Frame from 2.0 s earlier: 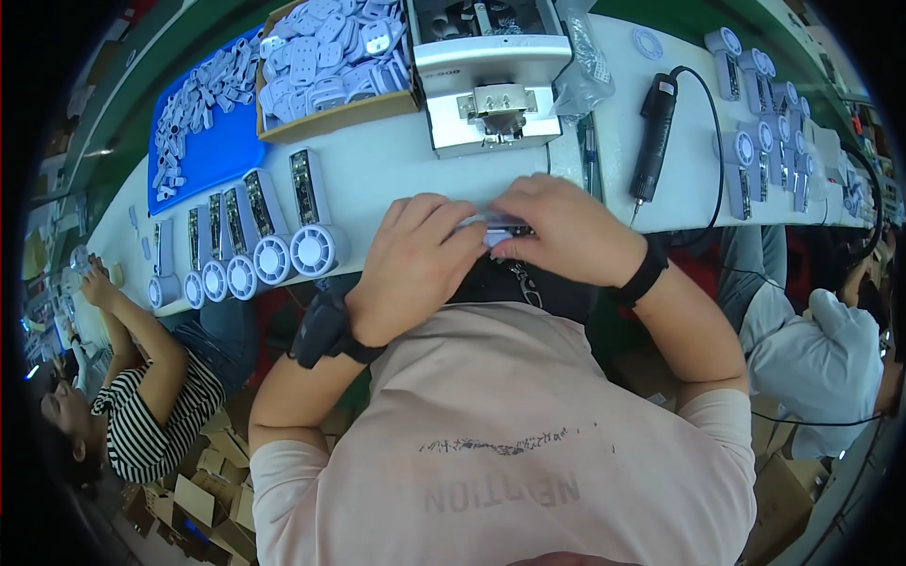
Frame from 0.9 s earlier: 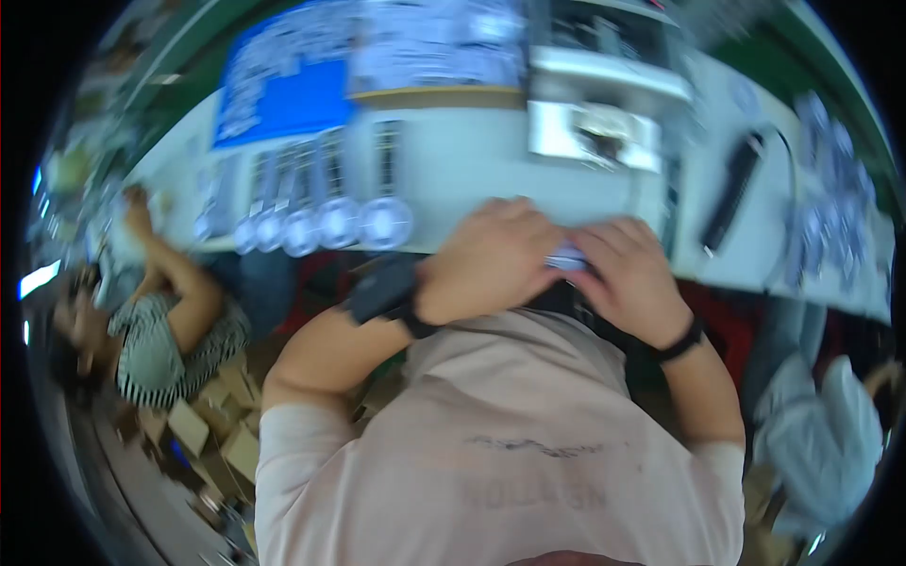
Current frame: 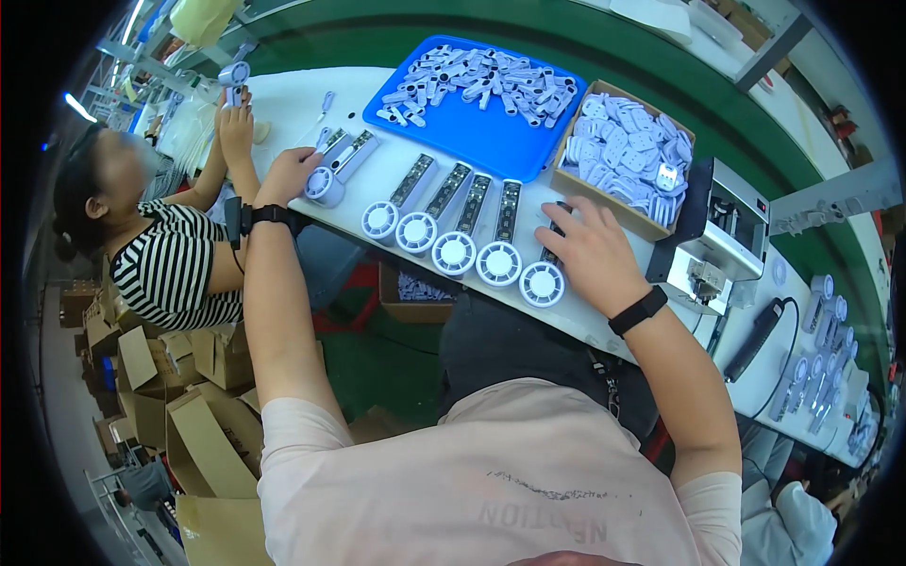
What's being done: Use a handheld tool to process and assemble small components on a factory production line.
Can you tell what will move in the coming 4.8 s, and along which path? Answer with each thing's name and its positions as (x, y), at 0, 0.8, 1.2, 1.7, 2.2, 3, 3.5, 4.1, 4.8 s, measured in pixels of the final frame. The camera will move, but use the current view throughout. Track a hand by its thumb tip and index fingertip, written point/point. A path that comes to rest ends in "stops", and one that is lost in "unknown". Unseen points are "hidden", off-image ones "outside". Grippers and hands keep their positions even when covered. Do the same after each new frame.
lavender handheld fan: (320, 150) hidden hidden (421, 168) (421, 168) hidden hidden hidden hidden
lavender handheld fan: (549, 259) (644, 324) (654, 328) (654, 328) (650, 330) (650, 336) (640, 348) (654, 343) (279, 158)
small lavender plastic cover: hidden (453, 76) (554, 162) (672, 356) (660, 338) (657, 342) (643, 350) hidden hidden
left hand: (316, 156)/(313, 154) (462, 80)/(458, 71) (546, 158)/(560, 145) (632, 356)/(662, 345) (643, 343)/(659, 328) (637, 346)/(657, 334) (627, 359)/(651, 337) (644, 353)/(647, 336) (289, 165)/(280, 154)
right hand: (569, 255)/(551, 233) (652, 351)/(670, 325) (670, 376)/(693, 341) (667, 366)/(673, 350) (662, 352)/(671, 338) (658, 354)/(665, 336) (644, 370)/(655, 345) (664, 358)/(667, 339) (554, 267)/(533, 236)

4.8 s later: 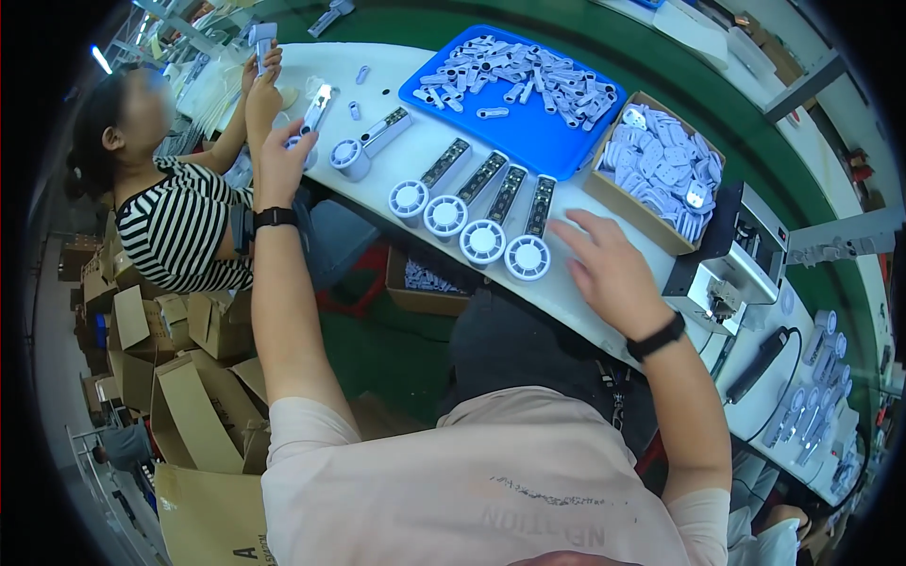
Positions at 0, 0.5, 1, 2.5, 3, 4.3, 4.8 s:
lavender handheld fan: (307, 123) (339, 131) stops
lavender handheld fan: (534, 235) (574, 303) (668, 343) (669, 352) stops
small lavender plastic cover: (493, 112) (493, 112) (525, 95) (665, 355) stops
left hand: (317, 132)/(308, 120) (410, 100)/(401, 85) (508, 109)/(519, 96) (648, 358)/(666, 349) (650, 355)/(669, 345) (645, 354)/(667, 342) (647, 349)/(668, 339)
right hand: (579, 267)/(563, 234) (590, 311)/(588, 290) (666, 369)/(685, 340) (670, 372)/(683, 371) (674, 373)/(685, 372) (669, 366)/(683, 365) (670, 365)/(683, 363)

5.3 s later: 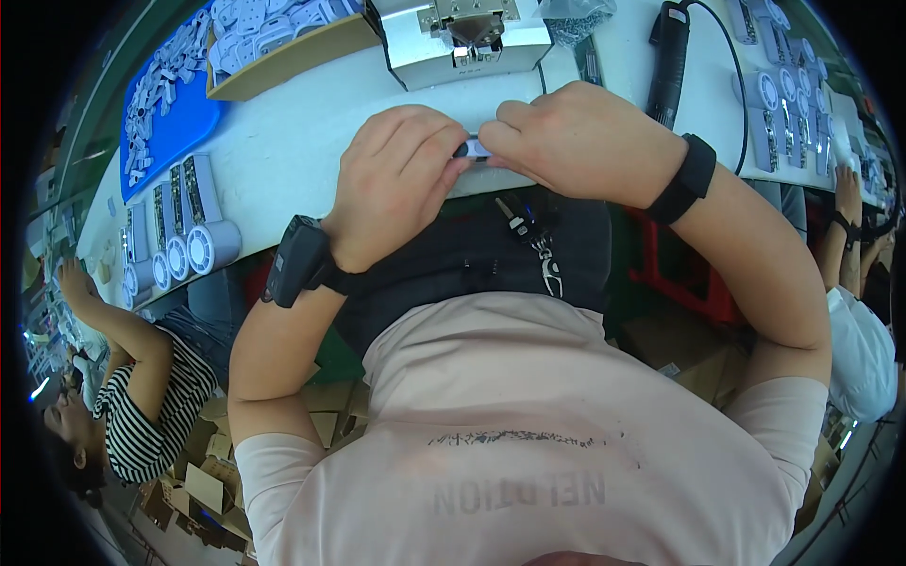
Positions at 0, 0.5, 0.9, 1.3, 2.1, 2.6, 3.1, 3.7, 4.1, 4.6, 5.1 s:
lavender handheld fan: (470, 151) (471, 158) (464, 154) (475, 174) (514, 169) (129, 242) (165, 240) (148, 245) (139, 262) stops
lavender handheld fan: (201, 224) (201, 224) (201, 224) (201, 224) (201, 224) (201, 224) (217, 224) (274, 192) (351, 190) (348, 198) (386, 171)
small lavender plastic cover: (477, 149) (478, 155) (473, 155) (484, 173) hidden hidden hidden hidden hidden hidden hidden
left hand: (456, 162)/(462, 136) (457, 168)/(465, 141) (454, 173)/(464, 146) (468, 196)/(474, 156) (491, 196)/(486, 173) (137, 253)/(123, 241) (169, 241)/(156, 230) (154, 256)/(134, 259) (143, 296)/(125, 291) (76, 265)/(71, 245) (168, 110)/(164, 105)
right hand: (518, 158)/(521, 144) (516, 166)/(524, 154) (490, 162)/(512, 138) (506, 195)/(507, 162) (528, 187)/(526, 153) (354, 198)/(328, 160) (240, 192)/(210, 204) (327, 180)/(290, 163) (400, 186)/(366, 159) (399, 198)/(359, 172) (437, 181)/(407, 147)

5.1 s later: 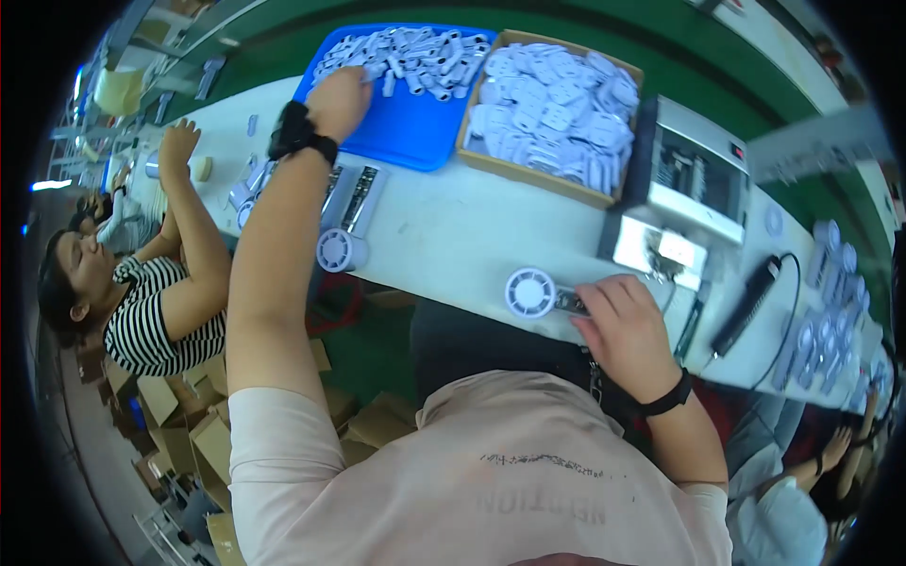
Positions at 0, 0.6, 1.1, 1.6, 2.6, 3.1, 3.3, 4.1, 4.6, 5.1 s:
lavender handheld fan: (558, 299) (580, 307) (570, 302) (586, 304) (586, 327) (587, 333) (586, 328) (513, 312) (286, 195) (287, 196)
lavender handheld fan: (347, 226) (347, 226) (347, 226) (347, 226) (347, 226) (347, 226) (347, 226) (347, 226) (352, 220) (431, 245)
lavender handheld fan: (245, 184) (245, 184) (245, 184) (245, 184) (245, 184) (245, 184) (245, 184) (245, 184) (245, 184) (264, 170)
small lavender plastic cover: (367, 75) (589, 369) (583, 301) (591, 303) (585, 325) (586, 328) (585, 323) hidden hidden hidden
left hand: (372, 82)/(367, 72) (562, 369)/(583, 367) (571, 312)/(586, 281) (572, 312)/(585, 295) (566, 339)/(588, 310) (562, 340)/(586, 315) (564, 338)/(587, 311) (496, 306)/(507, 279) (300, 197)/(291, 177) (266, 171)/(259, 166)
right hand: (581, 321)/(578, 290) (588, 383)/(589, 357) (598, 316)/(600, 300) (606, 321)/(623, 315) (591, 341)/(599, 312) (592, 347)/(594, 318) (592, 344)/(594, 314) (619, 337)/(632, 300) (388, 225)/(364, 203) (453, 260)/(449, 237)

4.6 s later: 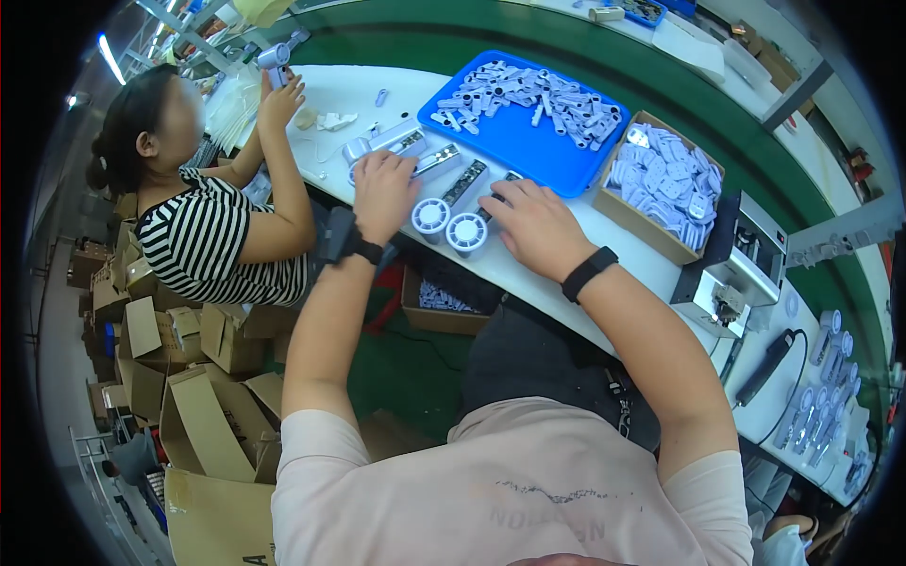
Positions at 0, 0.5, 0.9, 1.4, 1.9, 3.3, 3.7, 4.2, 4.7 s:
lavender handheld fan: (484, 215) (556, 258) (657, 336) (655, 341) (665, 339) (665, 338) (666, 341) (659, 357) (656, 364)
small lavender plastic cover: hidden hidden hidden (454, 113) (651, 361) (663, 341) (661, 346) (658, 358) (650, 361)
left hand: (416, 181)/(415, 158) (371, 148)/(363, 141) (366, 138)/(357, 137) (455, 126)/(453, 114) (634, 382)/(661, 368) (648, 344)/(663, 331) (646, 347)/(661, 335) (639, 368)/(656, 358) (633, 373)/(654, 350)
right hand: (506, 233)/(494, 206) (560, 279)/(565, 257) (651, 353)/(665, 331) (653, 360)/(668, 333) (645, 388)/(650, 356) (670, 357)/(678, 346) (667, 363)/(680, 356) (655, 379)/(668, 356) (650, 380)/(660, 351)

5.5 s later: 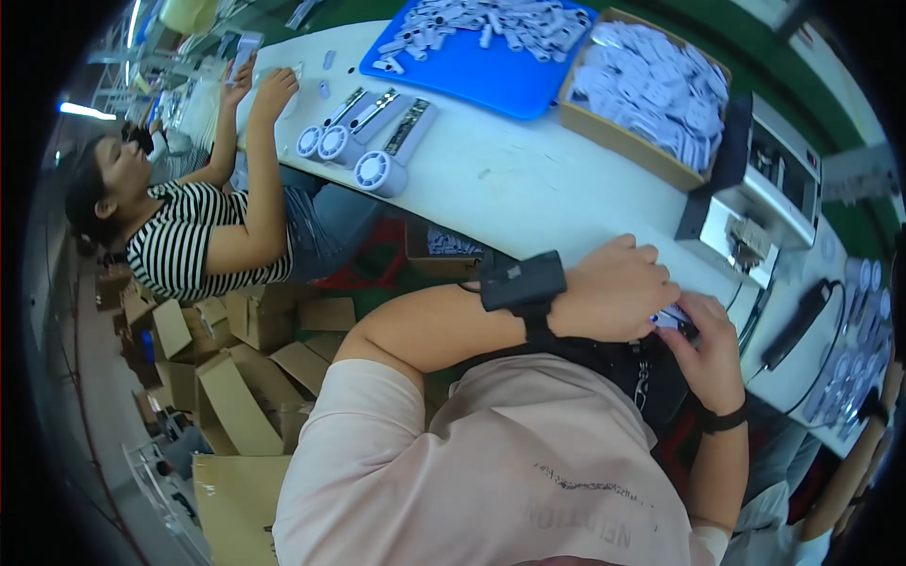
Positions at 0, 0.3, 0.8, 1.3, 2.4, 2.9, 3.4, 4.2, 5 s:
lavender handheld fan: (660, 314) (506, 230) (331, 237) (394, 142) (372, 141) stops
lavender handheld fan: (392, 151) (392, 151) (415, 154) (670, 296) (680, 306) (675, 311) (663, 305) (667, 322) (662, 334)
small lavender plastic cover: hidden hidden hidden hidden (623, 315) (689, 321) (672, 301) (668, 322) (661, 331)
left hand: (644, 325)/(652, 303) (507, 259)/(521, 213) (330, 250)/(340, 216) (403, 159)/(395, 140) (596, 297)/(603, 267) (636, 326)/(663, 286) (653, 303)/(668, 288) (650, 326)/(672, 311) (632, 342)/(660, 316)
right hand: (669, 339)/(678, 301) (667, 275)/(673, 221) (434, 150)/(407, 139) (666, 313)/(675, 284) (647, 347)/(673, 312) (691, 338)/(698, 326) (676, 318)/(686, 309) (671, 335)/(682, 310) (660, 351)/(670, 321)

